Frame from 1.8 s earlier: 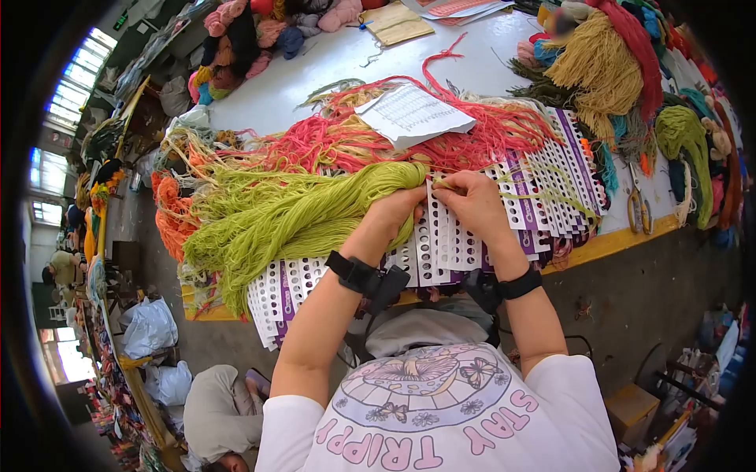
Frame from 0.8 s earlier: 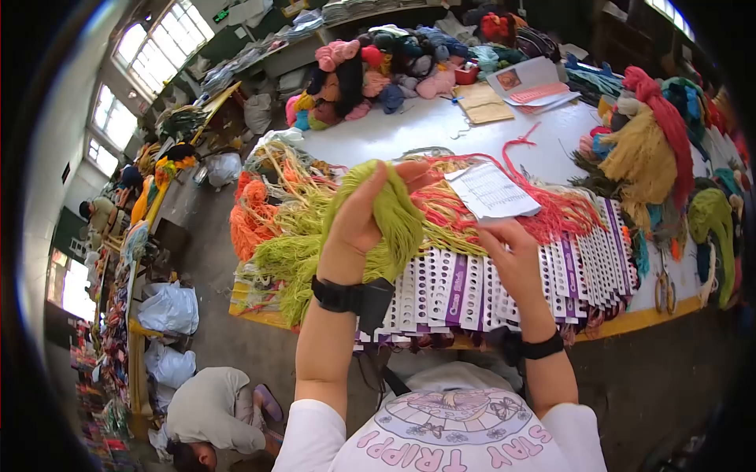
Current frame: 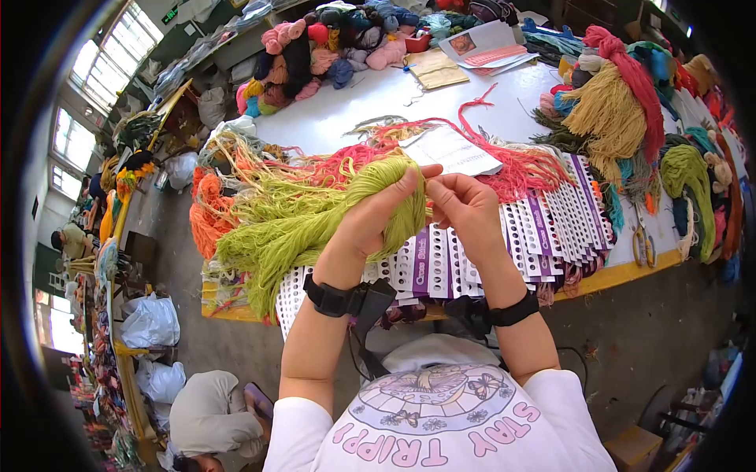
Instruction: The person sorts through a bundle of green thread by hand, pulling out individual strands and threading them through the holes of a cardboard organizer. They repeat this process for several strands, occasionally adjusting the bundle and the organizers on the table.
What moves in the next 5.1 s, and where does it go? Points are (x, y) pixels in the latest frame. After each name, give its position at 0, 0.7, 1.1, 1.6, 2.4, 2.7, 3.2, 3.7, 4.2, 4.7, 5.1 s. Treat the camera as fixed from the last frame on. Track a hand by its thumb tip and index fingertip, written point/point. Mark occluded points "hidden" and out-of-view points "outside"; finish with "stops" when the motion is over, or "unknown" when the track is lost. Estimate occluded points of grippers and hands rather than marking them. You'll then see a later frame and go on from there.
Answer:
lime green thread bundle: (331, 215) (338, 214) (340, 214) (343, 212) (340, 215) (314, 203) (310, 198) (358, 218) (248, 211) (355, 217) (354, 218)
green thread strand: hidden hidden hidden hidden (440, 180) (500, 189) (543, 238) (598, 257) (585, 243) (553, 210) (545, 206)
left hand: (409, 168)/(437, 175) (419, 170)/(434, 171) (421, 171)/(437, 172) (421, 171)/(434, 175) (424, 177)/(437, 179) (254, 172)/(261, 167) (245, 152)/(254, 150) (468, 210)/(467, 208) (197, 118)/(199, 120) (467, 191)/(470, 196) (475, 201)/(476, 209)
right hand: (432, 185)/(428, 189) (443, 181)/(439, 184) (445, 184)/(440, 188) (441, 187)/(439, 188) (445, 188)/(441, 190) (618, 200)/(618, 194) (715, 233)/(714, 238) unknown

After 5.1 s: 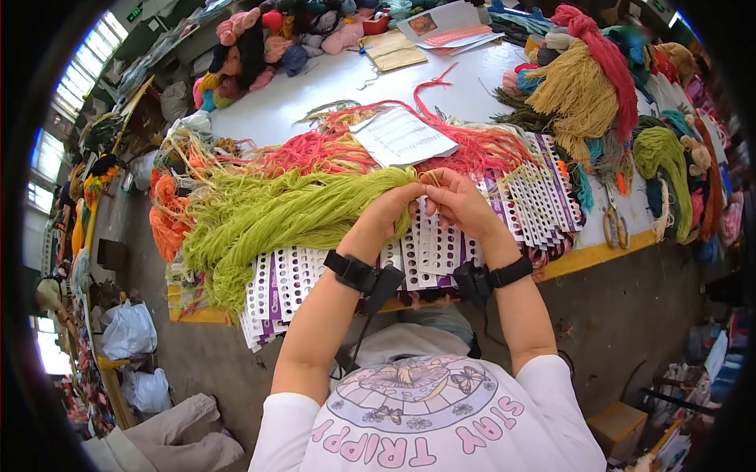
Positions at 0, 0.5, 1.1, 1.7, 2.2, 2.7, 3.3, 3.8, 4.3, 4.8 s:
lime green thread bundle: (298, 212) (299, 214) (301, 213) (300, 213) (258, 198) (334, 206) (338, 171) (318, 189) (335, 158) (325, 195)
green thread strand: (502, 189) (503, 189) (503, 192) (494, 190) (377, 196) hidden hidden hidden hidden hidden
white perforated organizer card: (439, 242) (439, 242) (436, 235) (432, 238) (419, 248) hidden hidden hidden hidden hidden
left hand: (425, 187)/(426, 194) (424, 193)/(422, 203) (425, 196)/(427, 201) (416, 192)/(421, 194) (216, 147)/(218, 151) (346, 162)/(362, 163) (359, 200)/(374, 205) (362, 205)/(378, 209) (416, 101)/(423, 102) (422, 150)/(443, 151)
right hand: (430, 182)/(423, 187) (437, 177)/(438, 184) (435, 197)/(436, 191) (432, 188)/(441, 194) (429, 209)/(444, 184) (486, 368)/(483, 364) (483, 369)/(480, 367) (523, 318)/(521, 317) (482, 136)/(481, 128) (444, 163)/(438, 164)

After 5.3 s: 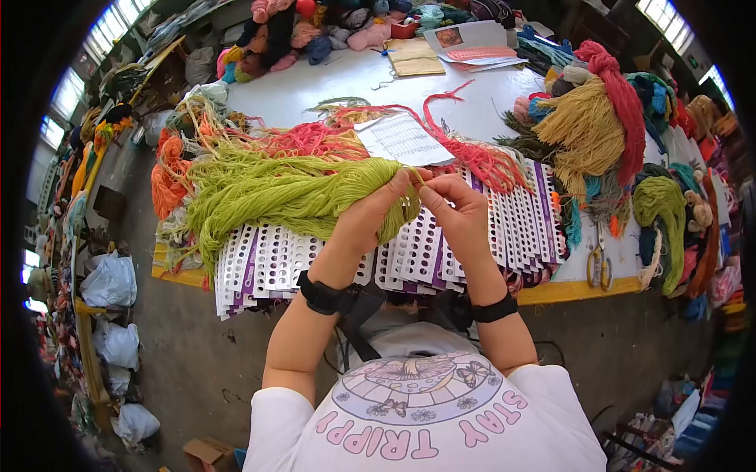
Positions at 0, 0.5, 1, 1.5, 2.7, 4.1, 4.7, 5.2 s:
lime green thread bundle: (301, 196) (299, 197) (298, 194) (275, 180) (306, 192) (300, 181) (309, 173) (307, 178)
green thread strand: hidden hidden (412, 182) (639, 204) (511, 207) (492, 208) hidden hidden
left hand: (403, 172)/(428, 175) (402, 176)/(421, 179) (398, 173)/(412, 179) (203, 149)/(213, 153) (418, 192)/(418, 198) (361, 155)/(359, 159) (406, 149)/(428, 163) (401, 155)/(419, 162)
right hand: (421, 193)/(422, 189) (417, 191)/(414, 192) (423, 185)/(423, 190) (648, 197)/(644, 209) (433, 193)/(433, 190) (436, 193)/(440, 192) (415, 172)/(409, 173) (425, 171)/(418, 171)

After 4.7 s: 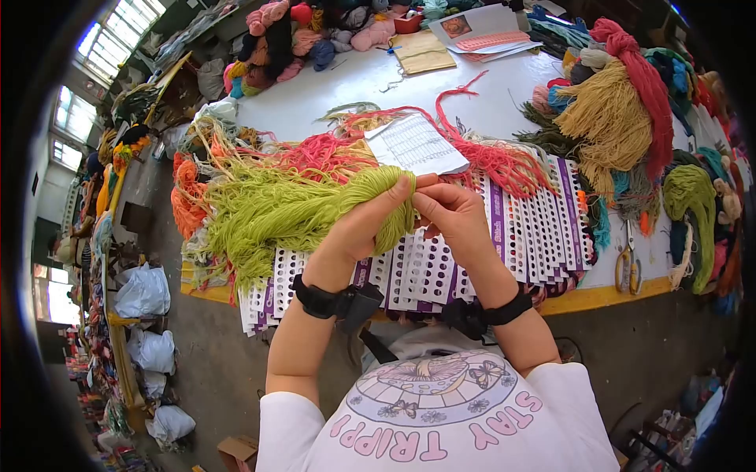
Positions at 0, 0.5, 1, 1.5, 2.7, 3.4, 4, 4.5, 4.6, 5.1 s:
lime green thread bundle: (305, 210) (305, 214) (307, 215) (288, 203) (330, 212) (333, 214) (329, 210) (306, 189) (281, 192) (327, 211)
green thread strand: hidden hidden (422, 186) (514, 175) (533, 232) (535, 234) (530, 233) (415, 208) (409, 209) hidden
left hand: (403, 175)/(433, 183) (399, 181)/(423, 183) (402, 186)/(420, 188) (218, 189)/(224, 172) (462, 215)/(461, 219) (451, 217)/(453, 228) (426, 190)/(434, 194) (285, 147)/(291, 149) (259, 147)/(267, 149) (423, 184)/(448, 193)
right hand: (418, 197)/(412, 196) (427, 196)/(421, 194) (426, 197)/(423, 201) (653, 219)/(651, 206) (479, 203)/(462, 206) (470, 213)/(470, 212) (467, 217)/(472, 217) (468, 210)/(472, 208) (466, 212)/(469, 208) (445, 206)/(438, 205)

